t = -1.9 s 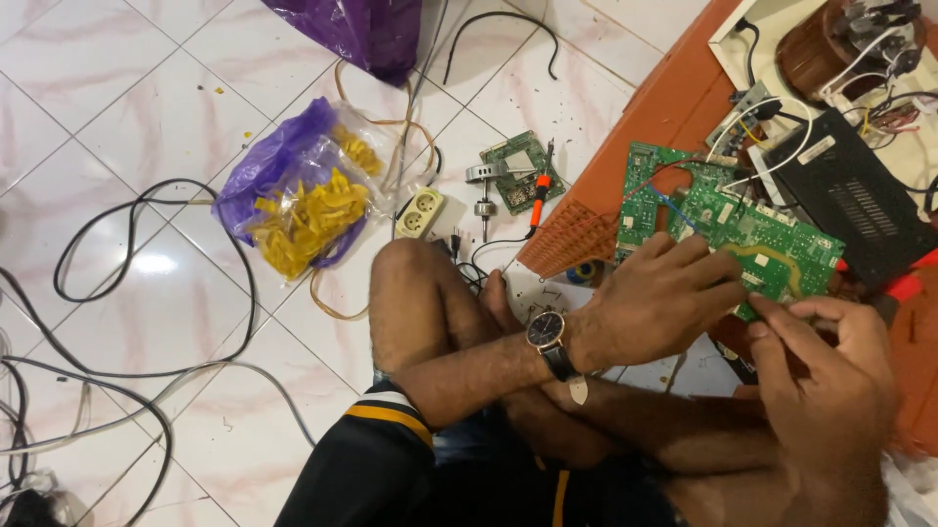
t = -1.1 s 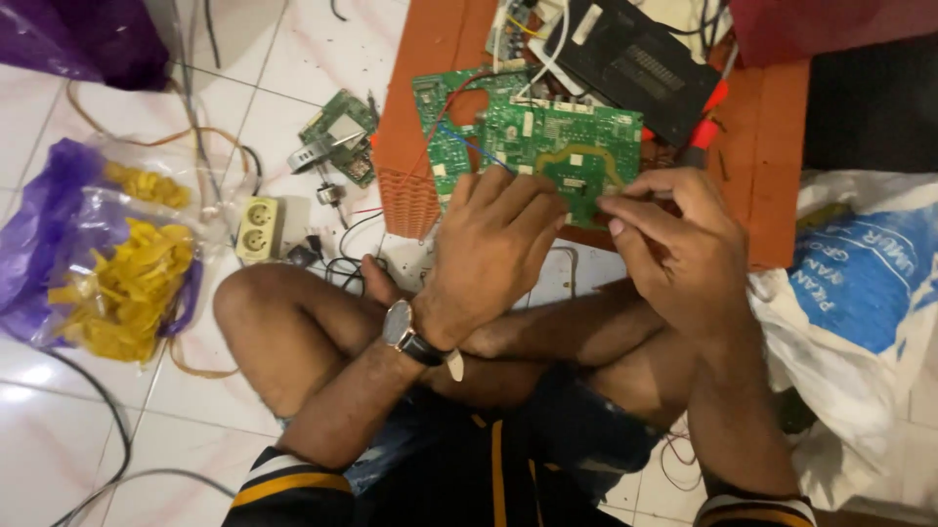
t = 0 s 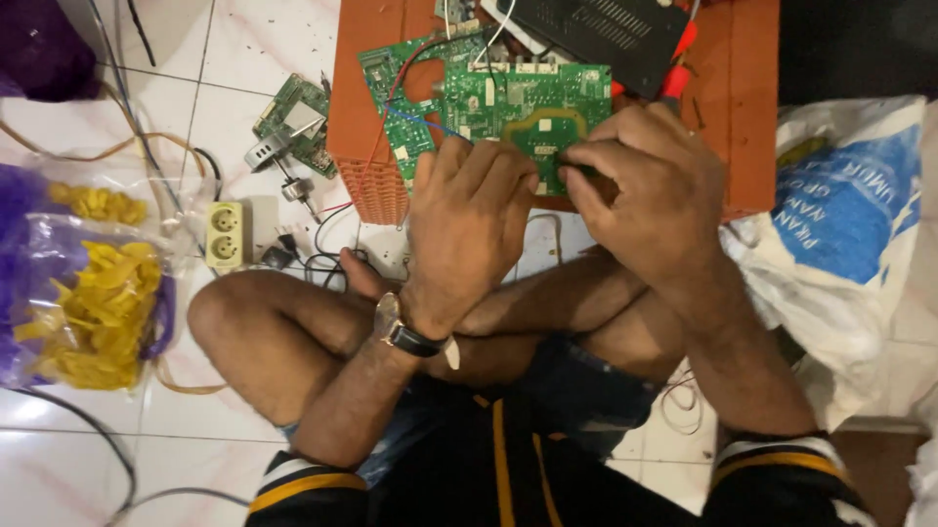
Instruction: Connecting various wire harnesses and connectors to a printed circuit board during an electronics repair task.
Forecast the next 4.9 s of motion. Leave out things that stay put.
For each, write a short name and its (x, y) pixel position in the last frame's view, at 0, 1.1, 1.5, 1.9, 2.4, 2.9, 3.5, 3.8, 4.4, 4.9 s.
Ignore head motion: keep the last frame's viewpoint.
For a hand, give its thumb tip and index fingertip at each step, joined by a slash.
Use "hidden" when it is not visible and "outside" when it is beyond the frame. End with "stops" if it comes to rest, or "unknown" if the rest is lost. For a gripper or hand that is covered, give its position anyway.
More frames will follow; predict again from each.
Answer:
thin blue wire: (440, 127) (433, 135) (433, 141) (433, 139) (428, 142) (434, 123) (424, 140) stops
left hand: (532, 176)/(533, 170) (530, 177)/(528, 173) (526, 177)/(526, 173) (526, 171)/(526, 172) (529, 183)/(525, 177) (521, 161)/(509, 159) (527, 169)/(519, 171) (529, 173)/(523, 167) (521, 166)/(514, 164) (528, 166)/(525, 168)
right hand: (571, 165)/(573, 157) (576, 169)/(577, 154) (571, 173)/(569, 156) (577, 168)/(570, 156) (580, 157)/(571, 151) (586, 140)/(573, 129) (580, 159)/(576, 148) (581, 174)/(575, 152) (562, 177)/(558, 168) (608, 176)/(568, 182)

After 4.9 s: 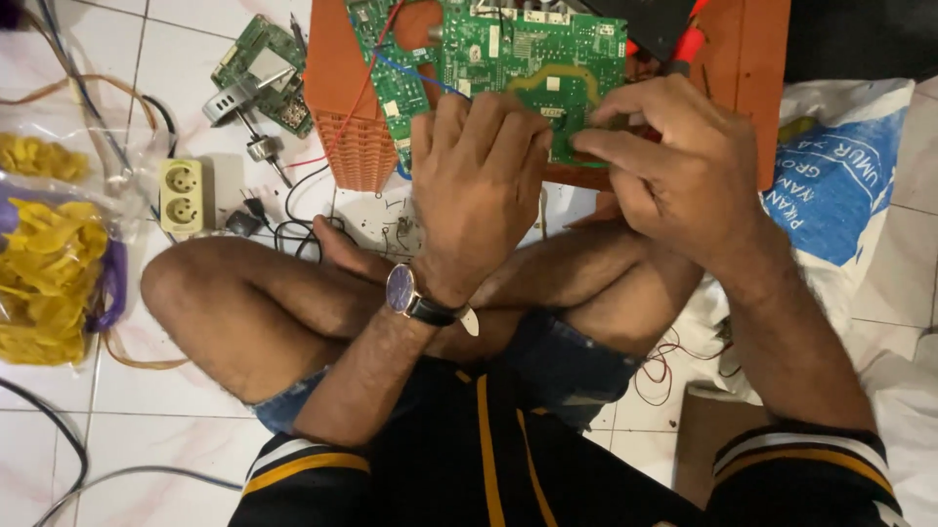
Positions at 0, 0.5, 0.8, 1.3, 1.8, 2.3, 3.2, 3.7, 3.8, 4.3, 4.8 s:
thin blue wire: (437, 83) (443, 87) (443, 84) (443, 87) (423, 70) (432, 55) (450, 30) (443, 36) (442, 34) (492, 31) (523, 40)
left hand: (544, 122)/(541, 123) (542, 128)/(541, 128) (543, 131)/(537, 130) (546, 142)/(539, 139) (522, 138)/(514, 128) (512, 114)/(503, 110) (532, 114)/(527, 114) (538, 108)/(529, 101) (539, 106)/(536, 94) (540, 100)/(537, 91) (544, 96)/(540, 90)
right hand: (621, 143)/(579, 147) (618, 142)/(582, 145) (623, 141)/(587, 142) (618, 142)/(581, 143) (573, 131)/(564, 120) (554, 102)/(555, 97) (566, 79)/(553, 62) (548, 99)/(551, 91) (546, 96)/(550, 89) (574, 92)/(571, 83) (565, 102)/(572, 95)

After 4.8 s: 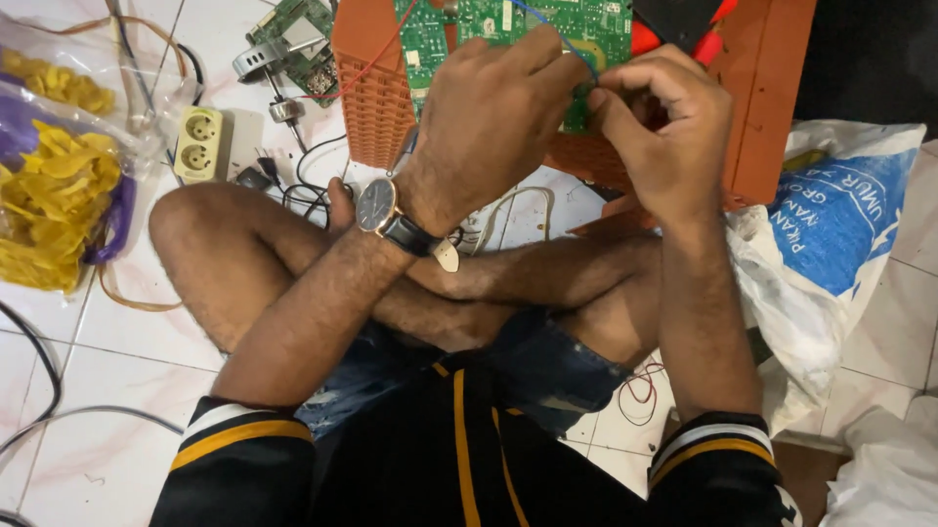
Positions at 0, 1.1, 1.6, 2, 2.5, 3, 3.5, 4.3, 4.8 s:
large green circuit board with yellow outline: (548, 38) (548, 38) (548, 38) (548, 38) (548, 38) (548, 38) (548, 38) (612, 80) (605, 71)
thin blue wire: (557, 32) (585, 50) (584, 55) (597, 59) (615, 65) (554, 18) (617, 64) (526, 60) (550, 39)
left hand: (570, 88)/(567, 81) (577, 86)/(579, 86) (565, 90)/(581, 75) (564, 77)/(573, 87) (607, 97)/(609, 84) (628, 113)/(633, 116) (619, 125)/(638, 119) (613, 140)/(605, 118) (606, 116)/(608, 106)
right hand: (590, 100)/(598, 94) (603, 103)/(613, 97) (597, 98)/(609, 94) (597, 99)/(615, 94) (609, 85)/(624, 89) (686, 86)/(651, 81) (671, 150)/(677, 115) (628, 177)/(670, 138) (671, 113)/(637, 107)

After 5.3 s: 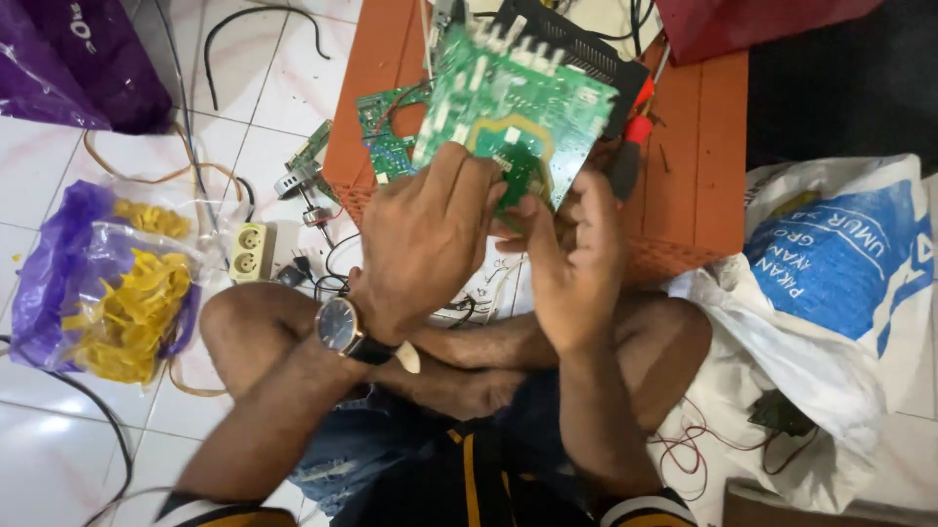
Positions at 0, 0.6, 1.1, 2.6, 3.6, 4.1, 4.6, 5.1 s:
large green circuit board with yellow outline: (513, 117) (496, 99) (495, 119) (492, 110) (495, 122) (511, 119) stops
thin blue wire: hidden hidden (331, 158) hidden hidden (355, 162) hidden hidden
left hand: (496, 177)/(485, 171) (443, 175)/(438, 149) (463, 166)/(458, 170) (469, 177)/(464, 173) (470, 182)/(464, 182) (479, 173)/(489, 165) (492, 167)/(485, 162) (494, 170)/(486, 173)
right hand: (527, 203)/(545, 175) (495, 182)/(513, 167) (492, 183)/(507, 172) (503, 191)/(514, 172) (505, 196)/(511, 180) (518, 192)/(528, 173) stops

